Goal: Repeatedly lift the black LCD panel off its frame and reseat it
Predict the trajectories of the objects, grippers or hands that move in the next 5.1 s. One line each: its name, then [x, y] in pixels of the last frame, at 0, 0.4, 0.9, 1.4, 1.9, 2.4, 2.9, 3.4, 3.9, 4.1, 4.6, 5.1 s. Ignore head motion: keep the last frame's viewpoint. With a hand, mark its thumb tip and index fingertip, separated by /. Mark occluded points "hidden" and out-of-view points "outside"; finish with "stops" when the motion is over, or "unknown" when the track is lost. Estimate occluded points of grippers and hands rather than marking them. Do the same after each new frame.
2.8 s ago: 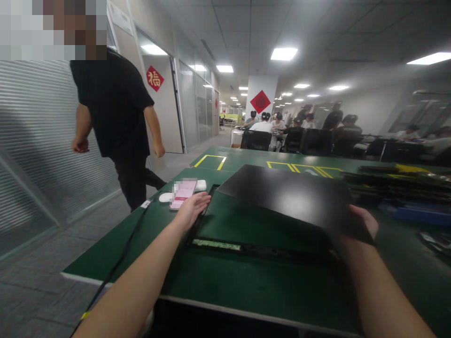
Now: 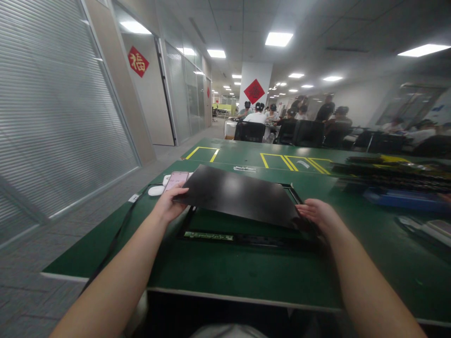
black LCD panel: [240, 194] [243, 195] [245, 197] [247, 199] [248, 201] [248, 202] [248, 202] [249, 204] stops
left hand: [189, 193]/[192, 184] [194, 196]/[195, 186] [198, 198]/[198, 188] [201, 199]/[200, 189] [202, 201]/[200, 190] unknown
right hand: [304, 203]/[305, 201] [304, 205]/[304, 202] [305, 206]/[306, 204] [307, 207]/[308, 204] [305, 210]/[305, 209] [304, 209]/[303, 210] [305, 208]/[303, 209] [304, 208]/[303, 210] [312, 205]/[307, 204] [307, 210]/[303, 209] [308, 217]/[300, 212] [310, 219]/[302, 210]

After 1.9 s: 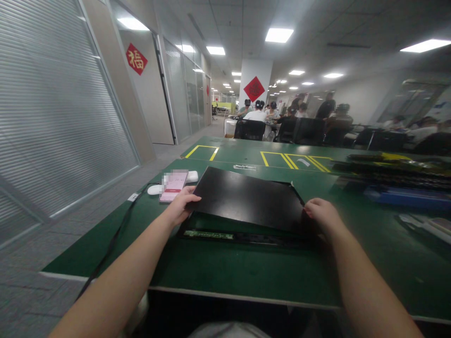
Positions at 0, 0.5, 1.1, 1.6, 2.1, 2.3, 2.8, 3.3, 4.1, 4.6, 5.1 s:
right hand: [305, 208]/[305, 207] [304, 208]/[304, 208] [305, 207]/[303, 207] [304, 206]/[303, 208] [312, 203]/[307, 202] [308, 208]/[303, 207] [308, 216]/[301, 210] stops

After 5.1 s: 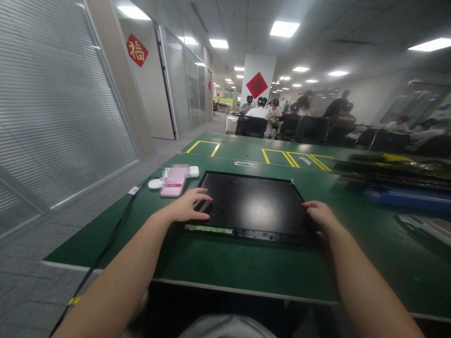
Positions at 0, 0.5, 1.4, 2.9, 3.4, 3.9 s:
left hand: [207, 218]/[211, 202] [200, 223]/[212, 204] [202, 221]/[212, 207] [201, 199]/[208, 198] [200, 201]/[208, 194] [200, 198]/[203, 189]

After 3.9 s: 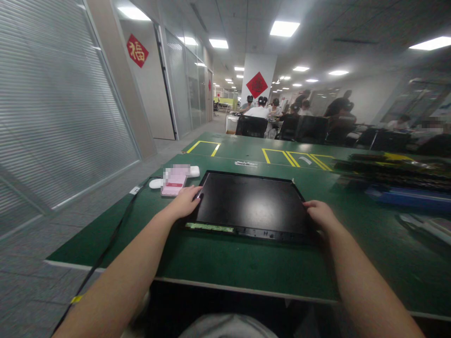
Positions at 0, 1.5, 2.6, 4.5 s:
black LCD panel: [251, 201] [250, 198] [250, 198] [250, 191]
left hand: [201, 198]/[204, 189] [205, 196]/[200, 184] [205, 193]/[205, 181] [204, 185]/[206, 171]
right hand: [308, 214]/[301, 206] [307, 213]/[300, 207] [308, 213]/[301, 207] [301, 202]/[301, 200]

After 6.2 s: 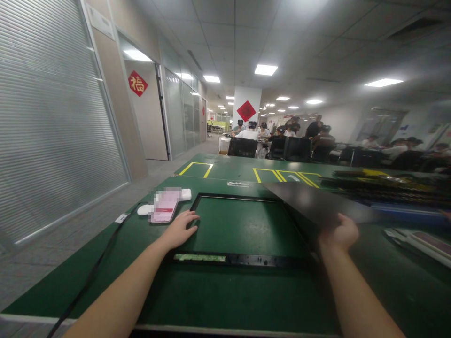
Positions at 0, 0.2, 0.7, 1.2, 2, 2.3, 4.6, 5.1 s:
black LCD panel: [319, 207] [322, 210] [318, 213] [317, 212] [316, 211] hidden [283, 201] [255, 208]
left hand: [198, 227]/[201, 219] [197, 227]/[201, 220] [190, 228]/[200, 221] [188, 227]/[199, 220] [190, 228]/[200, 221] [190, 229]/[200, 222] [195, 212]/[196, 204] [188, 204]/[193, 201]
right hand: [336, 215]/[340, 215] [337, 217]/[344, 217] [330, 221]/[339, 223] [328, 223]/[335, 224] [325, 224]/[330, 224] unknown

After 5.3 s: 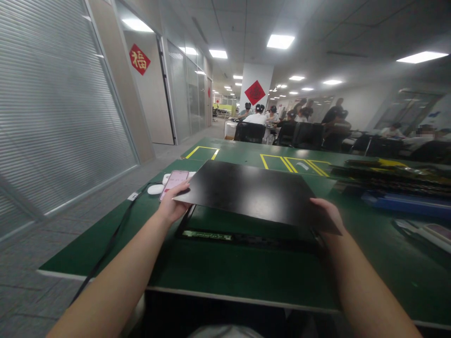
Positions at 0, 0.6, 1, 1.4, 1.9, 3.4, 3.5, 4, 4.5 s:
black LCD panel: [254, 192] [236, 192] [239, 194] [239, 195] [242, 195] [246, 199] stops
left hand: [190, 186]/[196, 178] [185, 185]/[192, 174] [191, 190]/[196, 179] [194, 192]/[196, 180] [197, 193]/[198, 182] [202, 197]/[201, 186] stops
right hand: [310, 202]/[311, 198] [300, 206]/[296, 200] [304, 207]/[300, 199] [304, 207]/[300, 200] [308, 207]/[303, 201] [306, 210]/[302, 207] stops

